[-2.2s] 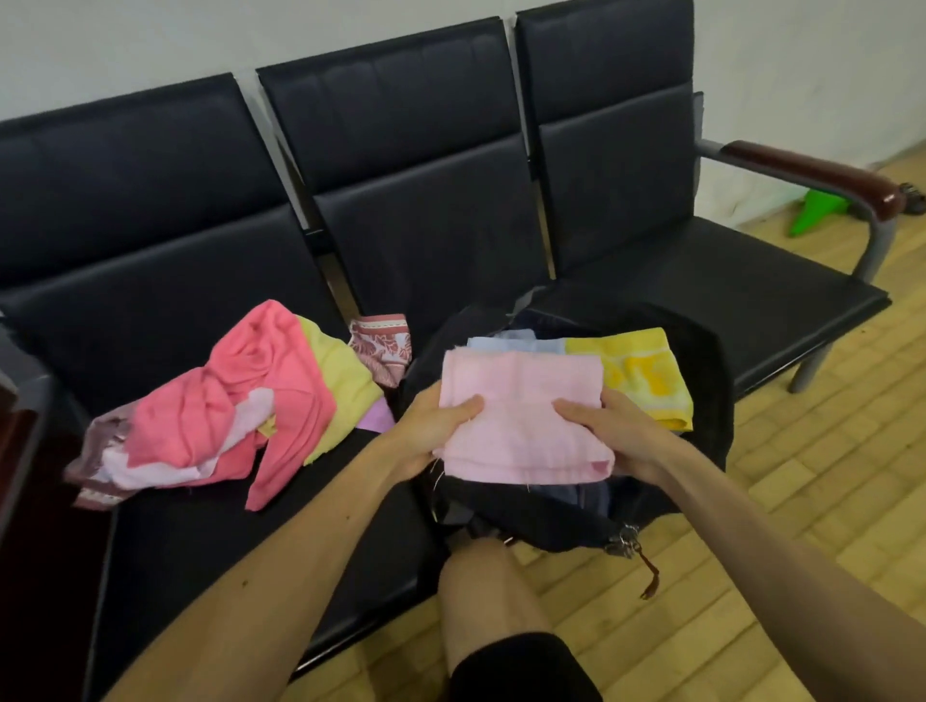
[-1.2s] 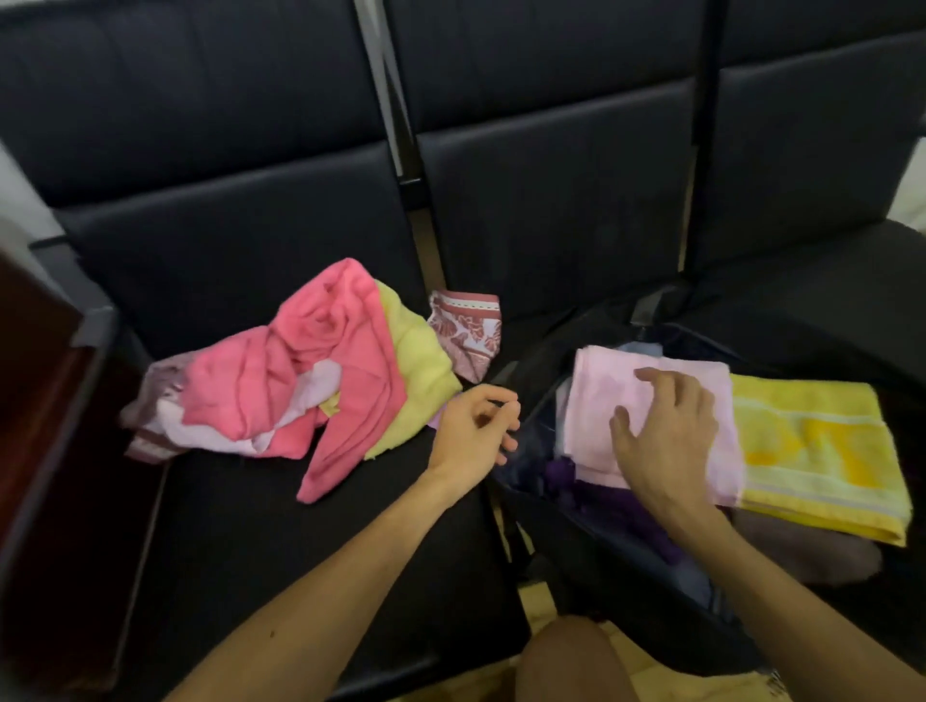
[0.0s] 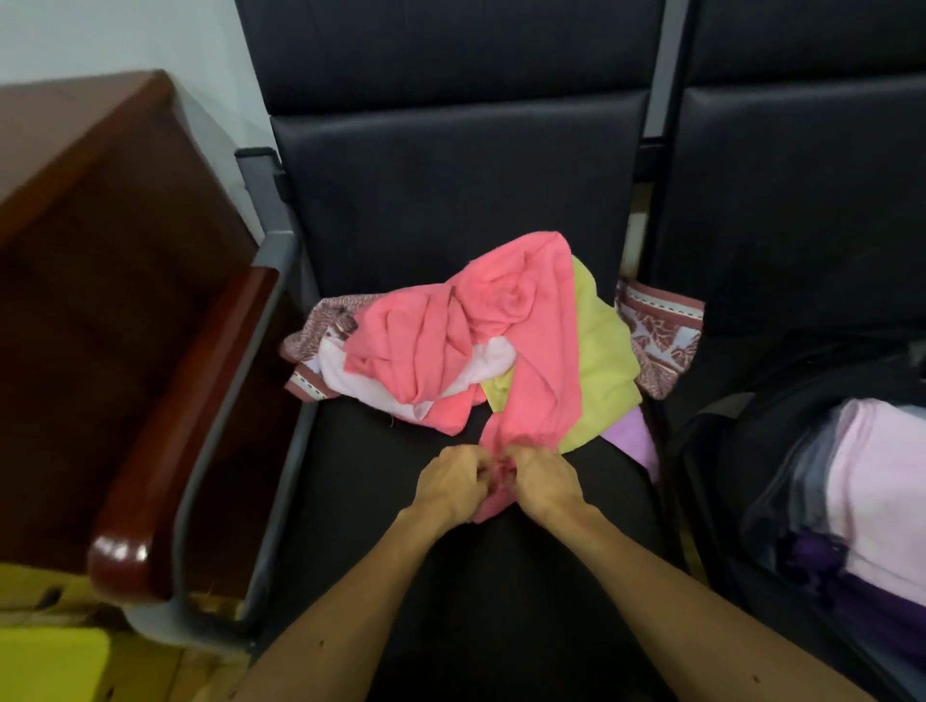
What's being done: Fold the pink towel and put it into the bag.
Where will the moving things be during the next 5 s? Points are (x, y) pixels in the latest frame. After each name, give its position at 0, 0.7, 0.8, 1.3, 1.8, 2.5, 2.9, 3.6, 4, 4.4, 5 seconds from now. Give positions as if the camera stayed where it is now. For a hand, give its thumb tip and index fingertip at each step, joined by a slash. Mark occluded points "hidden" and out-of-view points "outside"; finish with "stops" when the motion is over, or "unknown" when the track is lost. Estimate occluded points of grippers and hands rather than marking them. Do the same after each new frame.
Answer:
coral pink towel: (527, 344) (544, 510) (583, 598) hidden hidden outside outside outside outside hidden outside
left hand: (489, 474)/(488, 485) (715, 355)/(597, 340) unknown
right hand: (513, 464)/(503, 461) (644, 476)/(797, 472) unknown

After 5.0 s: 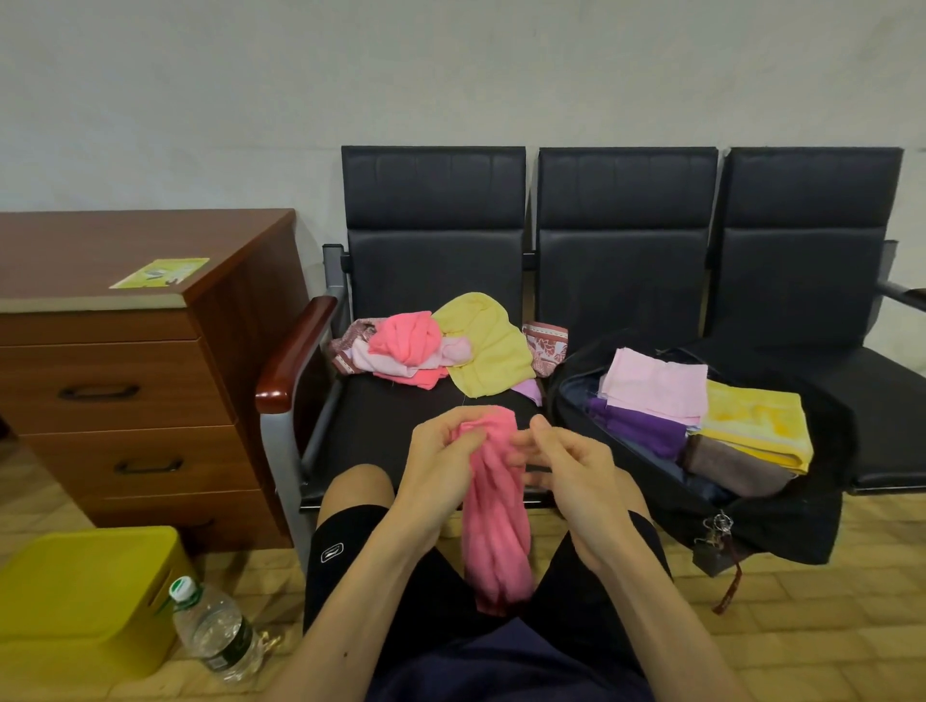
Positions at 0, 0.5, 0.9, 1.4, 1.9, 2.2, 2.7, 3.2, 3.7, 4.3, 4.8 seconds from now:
coral pink towel: (495, 507) (490, 469) (498, 460) (523, 445) (523, 462) (473, 460) (468, 459) (510, 431) (526, 428) (486, 409) (488, 416)
left hand: (478, 429)/(511, 417) (466, 371)/(490, 387) (411, 371)/(432, 387) (510, 498)/(510, 456) (503, 424)/(517, 427) (477, 344)/(479, 349) (450, 334)/(435, 336) (446, 357)/(474, 376) (478, 351)/(484, 341) (456, 300)/(460, 279) (448, 331)/(448, 313)
right hand: (528, 422)/(508, 436) (490, 461)/(477, 420) (491, 375)/(497, 360) (536, 329)/(520, 331) (595, 350)/(557, 379) (491, 465)/(473, 463) (477, 507)/(482, 495) (529, 316)/(507, 318) (540, 315)/(528, 293) (551, 319)/(556, 315) (548, 325)/(549, 309)

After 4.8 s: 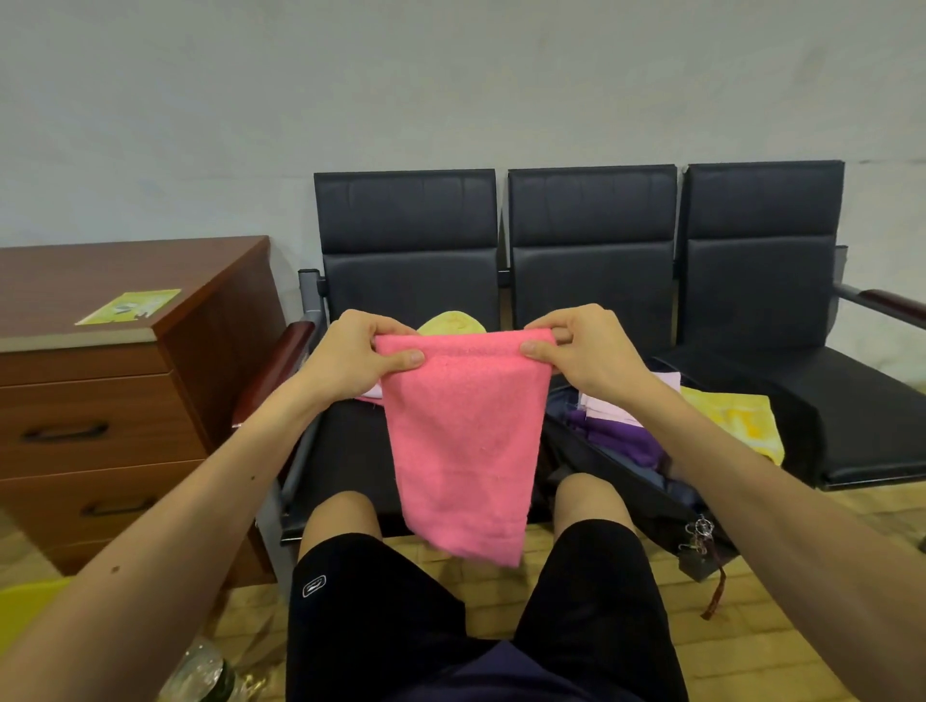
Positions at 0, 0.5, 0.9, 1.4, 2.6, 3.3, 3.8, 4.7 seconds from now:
coral pink towel: (466, 437) (465, 446) (463, 432) (495, 491) (481, 411) (494, 407) (548, 390) (729, 428)
left hand: (423, 355)/(422, 336) (428, 363)/(421, 362) (446, 297)/(452, 301) (417, 386)/(456, 415) (447, 354)/(447, 329) (459, 368)/(456, 354) (536, 316)/(533, 312) (707, 388)/(691, 384)
right hand: (520, 345)/(520, 328) (533, 351)/(537, 360) (489, 450)/(488, 442) (496, 422)/(486, 419) (530, 376)/(533, 336) (552, 351)/(559, 362) (593, 397)/(574, 385) (756, 402)/(760, 398)

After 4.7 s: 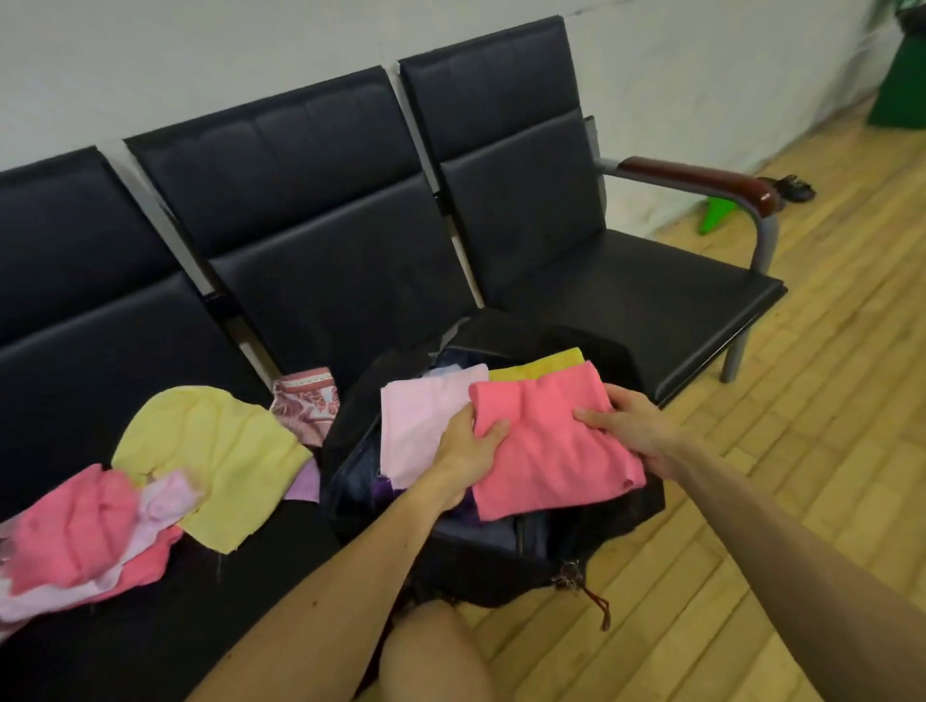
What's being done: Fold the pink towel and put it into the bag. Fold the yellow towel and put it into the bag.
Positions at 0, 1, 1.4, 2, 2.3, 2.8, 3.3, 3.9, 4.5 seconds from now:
coral pink towel: (554, 440) (551, 396) stops
pale yellow towel: (217, 460) (217, 460) (217, 460) (176, 455) (110, 455) (85, 508) outside outside outside
left hand: (511, 412)/(495, 400) (386, 411)/(385, 402) (215, 553)/(211, 554) (214, 535)/(223, 534) (153, 475)/(159, 483) outside unknown
right hand: (570, 411)/(573, 391) (453, 396)/(462, 372) (266, 522)/(266, 505) (238, 546)/(261, 522) (158, 490)/(183, 485) (19, 386)/(38, 405) outside outside outside

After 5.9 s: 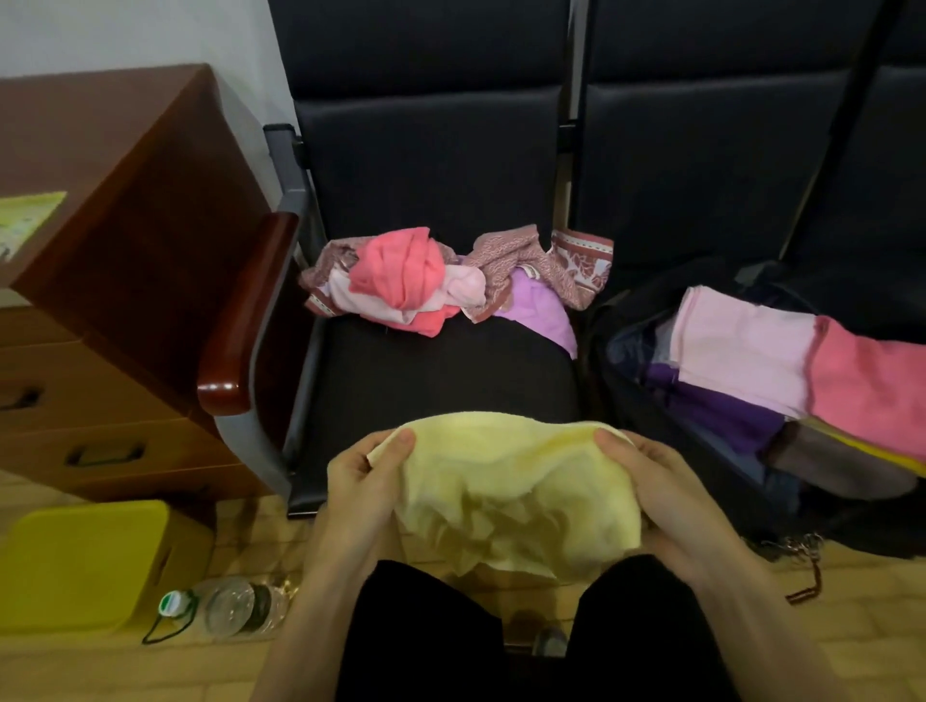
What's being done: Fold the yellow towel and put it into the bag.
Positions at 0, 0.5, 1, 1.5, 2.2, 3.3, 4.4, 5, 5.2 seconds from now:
pale yellow towel: (509, 489) (518, 495) (524, 506) (518, 533) (531, 443) (486, 486) (556, 487) (500, 498) (504, 492)
left hand: (408, 433)/(423, 433) (504, 455)/(519, 451) (532, 489)/(533, 472) (504, 480)/(515, 464) (432, 341)/(450, 323) (436, 350)/(452, 350) (519, 535)/(516, 516) (491, 511)/(483, 393) (496, 494)/(480, 398)
right hand: (596, 433)/(572, 445) (538, 447)/(523, 450) (532, 458)/(524, 452) (527, 474)/(508, 465) (600, 314)/(591, 352) (549, 473)/(524, 493) (626, 344)/(583, 358) (556, 457)/(517, 449) (593, 431)/(559, 416)

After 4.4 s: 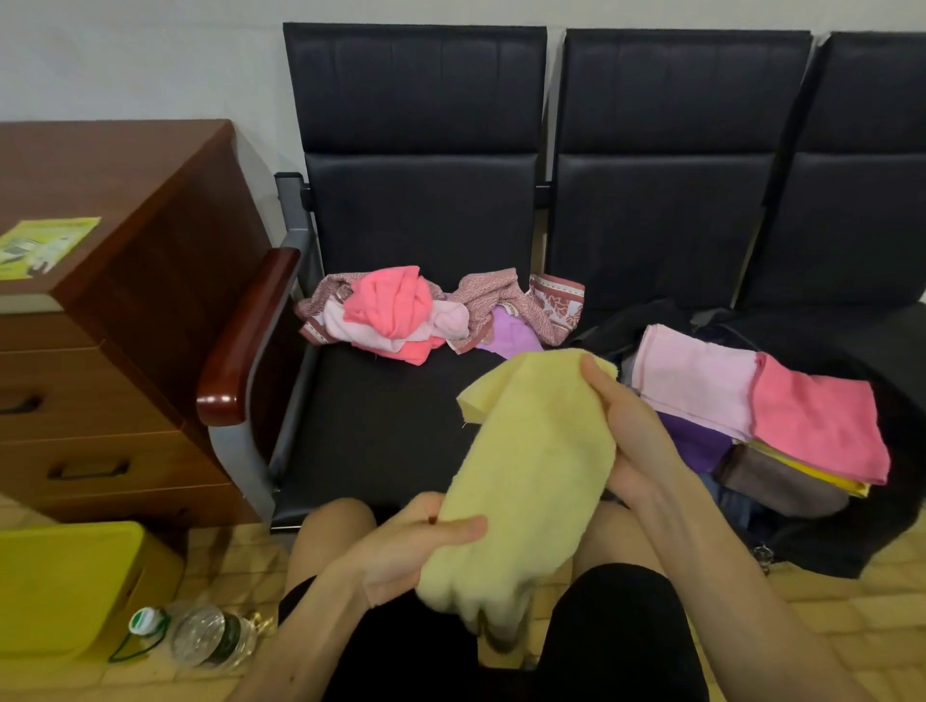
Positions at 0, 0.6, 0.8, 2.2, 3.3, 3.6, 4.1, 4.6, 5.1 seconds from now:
pale yellow towel: (524, 478) (475, 477) (478, 476) (471, 424) (497, 445) (475, 529) (531, 518) (489, 531) (472, 415)
left hand: (491, 518)/(490, 513) (466, 466)/(462, 390) (471, 473)/(460, 398) (408, 346)/(410, 306) (436, 303)/(447, 299) (403, 334)/(407, 343) (424, 403)/(475, 414) (457, 466)/(409, 401) (419, 352)/(426, 307)
right hand: (581, 353)/(547, 367) (522, 444)/(491, 445) (554, 423)/(526, 412) (539, 358)/(542, 333) (531, 509)/(510, 455) (527, 491)/(508, 464) (563, 452)/(529, 455) (525, 506)/(534, 488) (517, 373)/(520, 336)

